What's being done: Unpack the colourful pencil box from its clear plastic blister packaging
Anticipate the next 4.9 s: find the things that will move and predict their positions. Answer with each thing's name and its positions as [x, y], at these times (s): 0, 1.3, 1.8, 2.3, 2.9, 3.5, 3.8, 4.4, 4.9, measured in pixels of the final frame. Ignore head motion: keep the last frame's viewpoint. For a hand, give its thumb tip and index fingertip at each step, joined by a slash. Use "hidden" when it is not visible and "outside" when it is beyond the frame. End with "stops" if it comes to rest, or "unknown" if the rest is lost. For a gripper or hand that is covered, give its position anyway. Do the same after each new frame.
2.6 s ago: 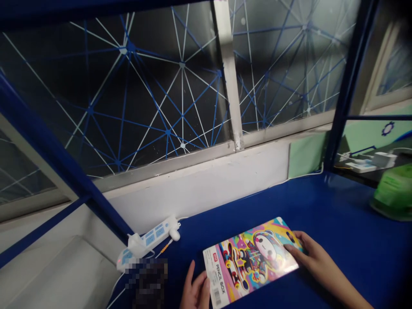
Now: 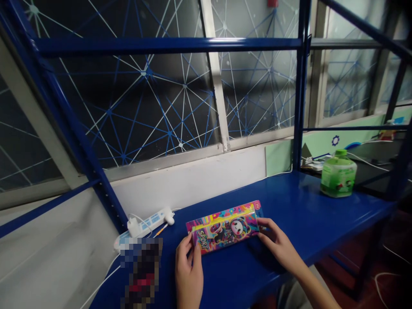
colourful pencil box: [227, 233] hidden hidden [221, 246] [216, 244] [216, 244] [219, 241] [206, 231] [214, 225]
printed cardboard backing card: [225, 221] [232, 241] [232, 241] [259, 224] [256, 224] [266, 217] [273, 214] [286, 225] [237, 262]
clear plastic blister tray: [227, 231] hidden hidden [218, 244] [216, 240] [216, 240] [219, 237] [208, 230] [214, 223]
left hand: [197, 242]/[191, 235] [193, 262]/[194, 252] [196, 261]/[193, 251] [188, 262]/[188, 250] [225, 268]/[217, 245] [233, 245]/[231, 231] [228, 247]/[231, 230] [214, 238]/[214, 227] [220, 228]/[220, 221]
right hand: [259, 231]/[255, 221] [264, 239]/[259, 229] [208, 283]/[203, 254] [241, 248]/[234, 232] [240, 247]/[232, 232] [243, 243]/[233, 226] [253, 236]/[242, 222] [264, 239]/[246, 231] outside/[191, 284]

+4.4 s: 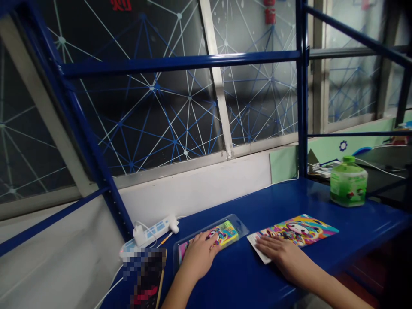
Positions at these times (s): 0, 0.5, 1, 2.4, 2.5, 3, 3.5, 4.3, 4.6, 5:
colourful pencil box: [210, 241] [217, 235] [219, 239] [222, 231] [228, 241] [229, 274] [232, 275] [230, 277] [230, 274] [234, 273]
printed cardboard backing card: [293, 236] [240, 275] [234, 283] stops
clear plastic blister tray: [211, 240] [218, 233] [217, 234] [217, 240] stops
left hand: [218, 248]/[218, 237] [224, 238]/[224, 231] [223, 241]/[222, 231] [209, 240]/[207, 230] [209, 252]/[211, 240] [212, 297]/[210, 282] [208, 300]/[194, 265] [209, 292]/[185, 262] [202, 284]/[187, 265] [212, 290]/[198, 272]
right hand: [270, 251]/[251, 242] outside/[195, 299] [222, 256]/[220, 255] [241, 232]/[240, 223] [251, 246]/[247, 235] [258, 287]/[256, 279] [264, 274]/[256, 253] [261, 258]/[256, 248] [262, 273]/[255, 247] [260, 250]/[259, 245]

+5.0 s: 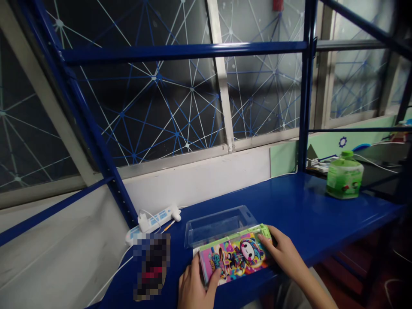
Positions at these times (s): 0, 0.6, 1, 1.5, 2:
left hand: [214, 269]/[201, 254] [220, 277]/[201, 247] [216, 276]/[196, 244] stops
right hand: [259, 235]/[258, 232] [253, 241]/[251, 230] [225, 246]/[226, 244] [233, 244]/[228, 243] [232, 239]/[226, 236]

